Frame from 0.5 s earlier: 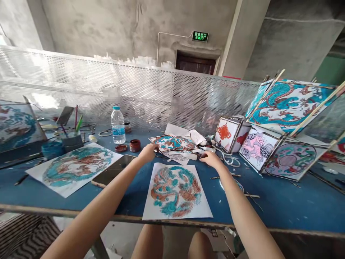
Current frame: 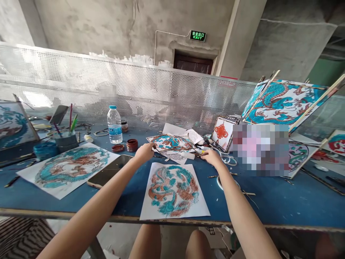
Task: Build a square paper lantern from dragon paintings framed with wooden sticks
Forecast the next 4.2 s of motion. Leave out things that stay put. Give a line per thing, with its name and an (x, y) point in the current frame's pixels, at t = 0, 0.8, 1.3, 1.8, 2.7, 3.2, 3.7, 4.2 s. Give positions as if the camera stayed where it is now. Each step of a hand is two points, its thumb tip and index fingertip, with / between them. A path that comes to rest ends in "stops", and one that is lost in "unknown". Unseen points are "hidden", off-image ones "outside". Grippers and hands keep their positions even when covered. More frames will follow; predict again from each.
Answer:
unframed teal and brown dragon painting: (174, 190) (173, 190) (175, 189) (181, 182) (182, 184) stops
short mottled wooden stick: (198, 151) (211, 142) (201, 141) (170, 152) (159, 182) (153, 177) (156, 169) (158, 171)
left hand: (151, 152)/(156, 149) (157, 170)/(156, 164) (164, 160)/(160, 159) (160, 150)/(158, 148) (164, 171)/(160, 170) (161, 164)/(159, 165) (165, 164)/(165, 159) (167, 167)/(166, 158)
right hand: (201, 158)/(201, 157) (209, 142)/(208, 143) (201, 145)/(202, 143) (177, 162)/(178, 160) (167, 180)/(163, 180) (170, 172)/(169, 173) stops

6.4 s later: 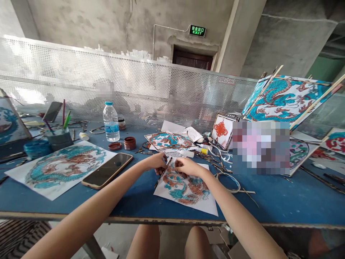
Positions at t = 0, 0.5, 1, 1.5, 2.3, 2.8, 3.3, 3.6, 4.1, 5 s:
right hand: (173, 170)/(177, 168) (173, 169)/(170, 163) (173, 170)/(168, 160) (173, 170)/(170, 165) (173, 170)/(168, 163) (173, 169)/(169, 164) (174, 170)/(168, 162) (174, 169)/(168, 163) (174, 165)/(173, 160) (177, 162)/(177, 157)

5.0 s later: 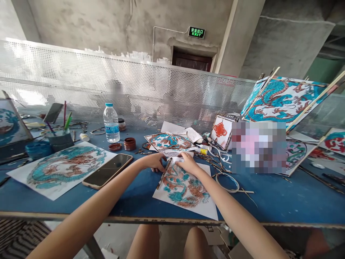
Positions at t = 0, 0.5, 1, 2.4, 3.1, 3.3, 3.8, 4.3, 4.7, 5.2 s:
unframed teal and brown dragon painting: (185, 187) (186, 185) (185, 180) (187, 188) (176, 185) (170, 190) (169, 191) (170, 190) (169, 190) (170, 187)
short mottled wooden stick: (164, 173) (168, 171) (168, 166) (171, 165) (174, 156) (173, 161) (172, 162) (172, 161) stops
left hand: (166, 173)/(166, 162) (171, 170)/(174, 158) (171, 165)/(174, 155) (174, 169)/(177, 168) (171, 161)/(165, 166) (168, 165)/(166, 168) (169, 164)/(167, 167) (169, 164)/(166, 167) (168, 163)/(162, 168) (168, 162)/(167, 165)
right hand: (176, 162)/(177, 158) (179, 155)/(179, 153) (181, 154)/(179, 149) (183, 150)/(185, 146) (183, 151)/(186, 147) (179, 158)/(179, 156) (176, 162)/(176, 163) (177, 163)/(176, 164) (177, 164)/(176, 164) (180, 161)/(179, 162)

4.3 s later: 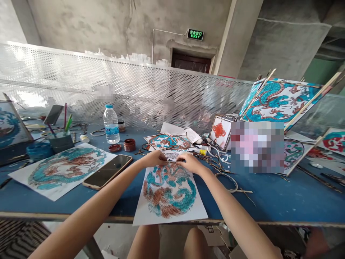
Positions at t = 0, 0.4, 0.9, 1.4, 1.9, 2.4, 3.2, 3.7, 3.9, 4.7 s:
unframed teal and brown dragon painting: (169, 191) (168, 190) (170, 187) (169, 185) (167, 183) (170, 183) (177, 166) (180, 149) (181, 149) (176, 163)
short mottled wooden stick: (171, 162) (172, 162) (172, 160) (172, 159) (172, 159) (171, 159) (166, 146) (164, 137) (164, 139) (159, 151)
left hand: (168, 164)/(166, 167) (167, 164)/(162, 169) (168, 162)/(167, 165) (165, 162)/(165, 164) (163, 160)/(162, 161) (164, 162)/(162, 163) (160, 154)/(161, 153) (163, 148)/(161, 147) (164, 151)/(163, 148) (155, 154)/(157, 147)
right hand: (176, 163)/(176, 164) (176, 164)/(175, 164) (179, 161)/(178, 162) (182, 160)/(181, 161) (184, 160)/(183, 161) (185, 159)/(183, 159) (189, 152)/(190, 152) (197, 143)/(200, 139) (199, 142)/(201, 137) (194, 154)/(195, 145)

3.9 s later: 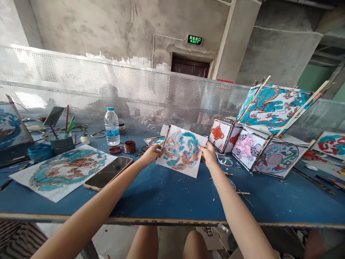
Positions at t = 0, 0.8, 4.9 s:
unframed teal and brown dragon painting: (181, 151) (176, 165) (174, 167)
short mottled wooden stick: (164, 141) (159, 153) (149, 150)
left hand: (165, 153)/(163, 151) (156, 156)/(157, 149) (155, 155)/(154, 152)
right hand: (198, 145)/(200, 139) (193, 156)/(194, 148) unknown

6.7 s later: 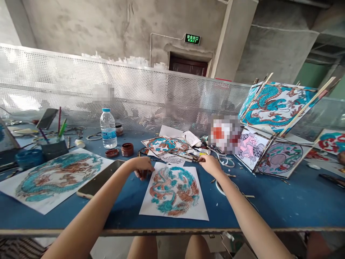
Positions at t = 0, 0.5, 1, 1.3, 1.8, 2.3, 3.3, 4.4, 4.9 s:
long mottled wooden stick: (186, 155) (189, 164) (189, 164) (189, 164) (189, 164) (189, 164) (189, 164) hidden hidden
stick-framed dragon painting panel: (166, 146) (166, 146) (165, 146) (167, 145) (168, 145) (166, 143) (166, 139) (160, 143) (160, 143)
small white glue bottle: hidden (201, 150) (191, 148) (201, 144) (203, 143) (203, 143) (202, 142) (160, 169) (160, 167)
left hand: (155, 172)/(149, 175) (148, 155)/(148, 156) (151, 157)/(155, 152) (154, 161)/(162, 150) (157, 157)/(167, 155) (173, 150)/(174, 148) (168, 144)/(174, 138) (162, 172)/(161, 174) (164, 169)/(167, 171)
right hand: (201, 163)/(199, 162) (187, 159)/(188, 155) (190, 149)/(194, 148) (199, 144)/(202, 144) (201, 142)/(205, 142) (203, 142)/(206, 142) (202, 142)/(205, 141) (162, 167)/(159, 159) (161, 167)/(157, 157)

